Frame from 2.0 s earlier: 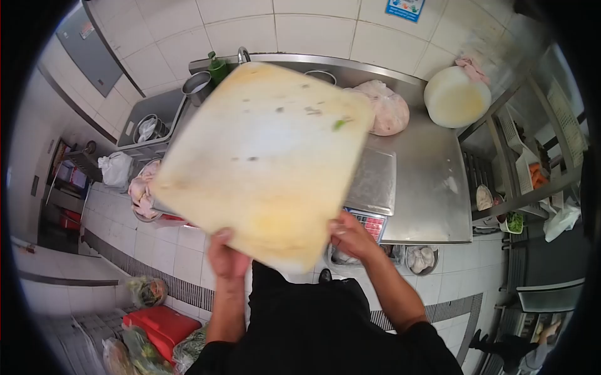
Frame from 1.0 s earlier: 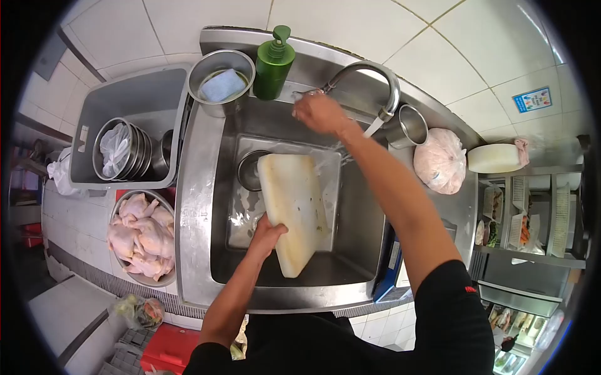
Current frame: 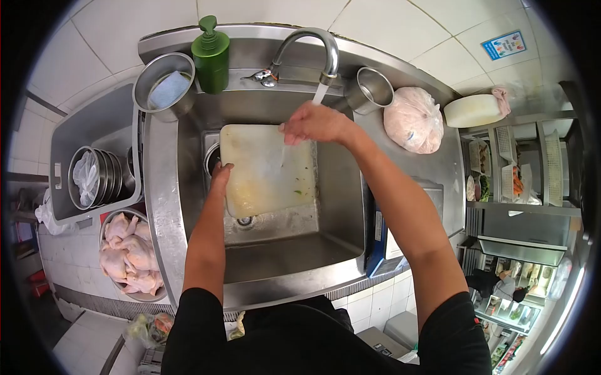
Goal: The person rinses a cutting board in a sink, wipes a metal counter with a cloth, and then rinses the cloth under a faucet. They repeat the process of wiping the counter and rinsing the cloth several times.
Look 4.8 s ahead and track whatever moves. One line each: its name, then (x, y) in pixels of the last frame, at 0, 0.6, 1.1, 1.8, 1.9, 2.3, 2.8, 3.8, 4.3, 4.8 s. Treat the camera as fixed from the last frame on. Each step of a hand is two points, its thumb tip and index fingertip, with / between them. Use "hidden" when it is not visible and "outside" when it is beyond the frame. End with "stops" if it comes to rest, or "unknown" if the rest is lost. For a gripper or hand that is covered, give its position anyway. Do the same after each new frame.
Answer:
pink cloth: (502, 100) (502, 100) (502, 100) (502, 100) (502, 100) (502, 100) (502, 100) (519, 107) (510, 155) (516, 225)
left hand: (231, 163)/(229, 160) (280, 136)/(286, 135) (288, 114)/(293, 119) (308, 130)/(308, 134) (308, 140)/(305, 146) (356, 164)/(354, 160) (371, 231)/(364, 223) (351, 255)/(340, 245) (342, 253)/(333, 244) (512, 234)/(516, 220)
right hand: (281, 128)/(291, 140) (285, 101)/(290, 120) (296, 102)/(295, 113) (317, 140)/(317, 142) (347, 152)/(348, 155) (433, 169)/(433, 172) (435, 202)/(433, 202) (530, 109)/(530, 103) (555, 157)/(555, 149) (535, 211)/(540, 197)

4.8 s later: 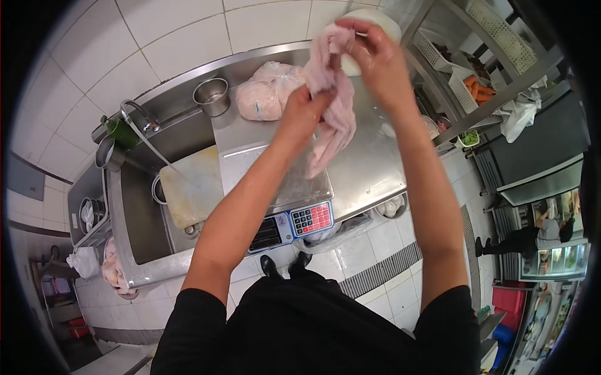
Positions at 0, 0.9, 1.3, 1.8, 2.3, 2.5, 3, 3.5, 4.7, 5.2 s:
pink cloth: (332, 94) (291, 148) (220, 173) (265, 182) (196, 205) (215, 205) (252, 171) (238, 168) (384, 210) (345, 218)
left hand: (341, 111)/(335, 88) (214, 182)/(228, 172) (207, 186)/(220, 175) (216, 216)/(227, 204) (200, 219)/(223, 207) (200, 220)/(216, 211) (245, 235)/(238, 218) (242, 234)/(236, 218) (240, 233)/(235, 217) (239, 223)/(233, 206)
right hand: (341, 44)/(341, 23) (285, 155)/(291, 138) (205, 179)/(202, 168) (278, 189)/(269, 170) (204, 214)/(199, 204) (225, 180)/(225, 170) (260, 190)/(260, 176) (253, 144)/(251, 134) (398, 194)/(391, 192) (353, 198)/(351, 195)

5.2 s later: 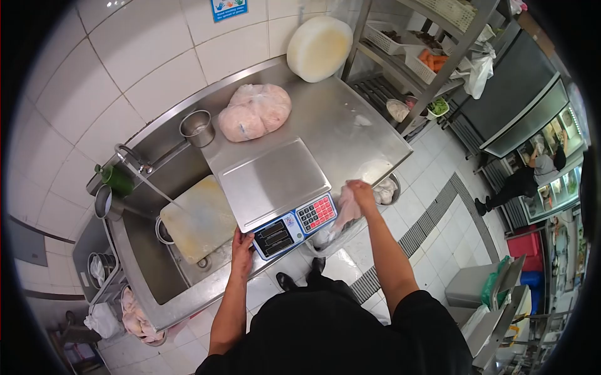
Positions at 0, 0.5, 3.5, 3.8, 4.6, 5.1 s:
pink cloth: (347, 206) (338, 218) (159, 58) (205, 131) (284, 196) (371, 141)
digital kitchen scale: (279, 197) (284, 208) hidden hidden hidden hidden
left hand: (252, 234)/(243, 222) (249, 229)/(234, 210) (131, 81)/(139, 67) (149, 117)/(157, 106) (280, 193)/(261, 174) (367, 137)/(351, 120)
right hand: (349, 187)/(346, 185) (331, 189)/(323, 189) outside/(111, 13) (243, 158)/(237, 141) (297, 226)/(294, 208) (386, 162)/(380, 151)

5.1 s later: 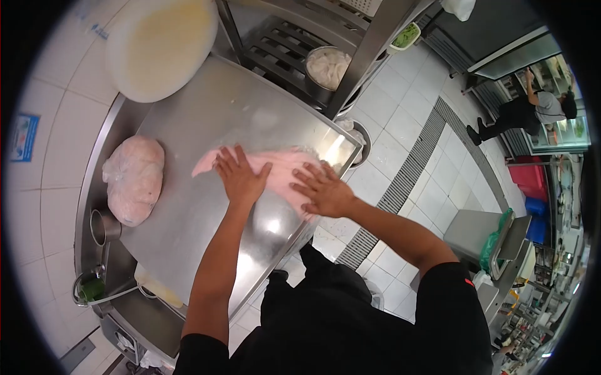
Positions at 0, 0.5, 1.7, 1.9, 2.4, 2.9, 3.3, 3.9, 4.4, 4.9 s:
pink cloth: (274, 172) (305, 118) (184, 256) (185, 251) (225, 116) (243, 81) (242, 78) (263, 50) (279, 48) (267, 38)
left hand: (267, 165)/(235, 146) (292, 109)/(271, 83) (183, 269)/(164, 258) (181, 254)/(162, 253) (216, 110)/(192, 107) (232, 62)/(215, 54) (248, 89)/(243, 75) (274, 70)/(271, 52) (261, 48)/(276, 36) (259, 49)/(257, 45)
right hand: (302, 207)/(293, 183) (330, 153)/(324, 128) (212, 289)/(201, 277) (209, 282)/(195, 272) (244, 141)/(235, 129) (249, 95)/(250, 81) (269, 88)/(270, 78) (269, 45)/(263, 31) (263, 48)/(262, 44) (268, 46)/(270, 43)

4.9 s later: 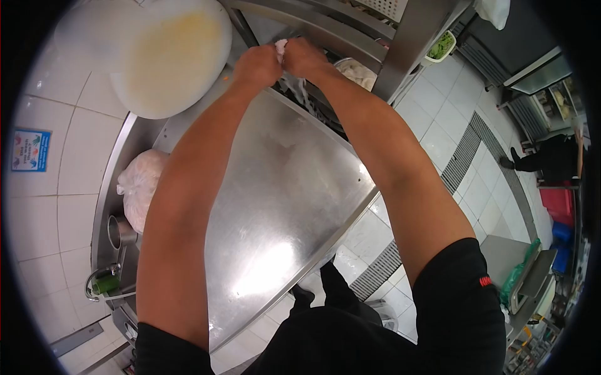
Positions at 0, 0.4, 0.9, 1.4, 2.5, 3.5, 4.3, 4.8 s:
pink cloth: (281, 51) (272, 71) (227, 165) (225, 200) (158, 163) (216, 104) (256, 59) (217, 190)
plastic bag of raw chicken: (139, 187) (139, 187) (139, 187) (159, 184) (173, 262) (172, 248) (170, 243) (168, 241)
left hand: (272, 63)/(271, 58) (276, 76)/(273, 80) (204, 191)/(201, 190) (153, 177)/(143, 175) (174, 274)/(170, 278) (169, 264)/(163, 263) (163, 257)/(160, 257) (159, 253)/(156, 251)
right hand: (281, 61)/(285, 56) (279, 90)/(277, 81) (235, 171)/(245, 156) (189, 158)/(194, 161) (161, 174)/(158, 158) (211, 104)/(216, 92) (238, 33)/(243, 34) (222, 225)/(220, 207)

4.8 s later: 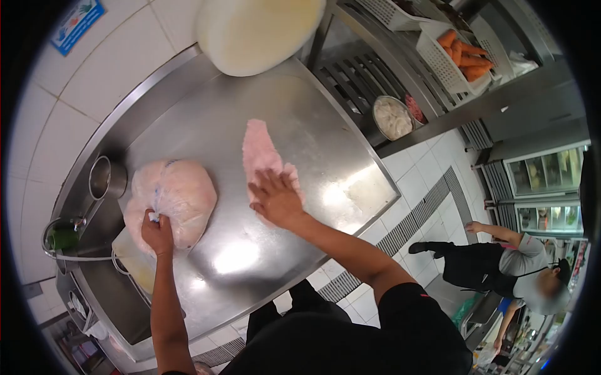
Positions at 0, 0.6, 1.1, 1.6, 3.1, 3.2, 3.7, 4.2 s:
pink cloth: (266, 164) (320, 102) (264, 102) (273, 88) (332, 123) (347, 134) (371, 169) (275, 225)
plastic bag of raw chicken: (172, 204) (171, 205) (170, 203) (171, 204) (186, 127) stops
left hand: (160, 216)/(156, 213) (159, 218)/(153, 213) (159, 216)/(154, 213) (160, 215)/(156, 212) (324, 149)/(328, 133) (328, 145)/(330, 134) (341, 155)/(348, 151) (236, 194)/(243, 195)
right hand: (260, 201)/(262, 182) (326, 108)/(328, 100) (254, 97)/(249, 94) (268, 99)/(270, 85) (363, 150)/(363, 147) (376, 167)/(376, 163) (382, 209)/(383, 199) (286, 282)/(286, 270)

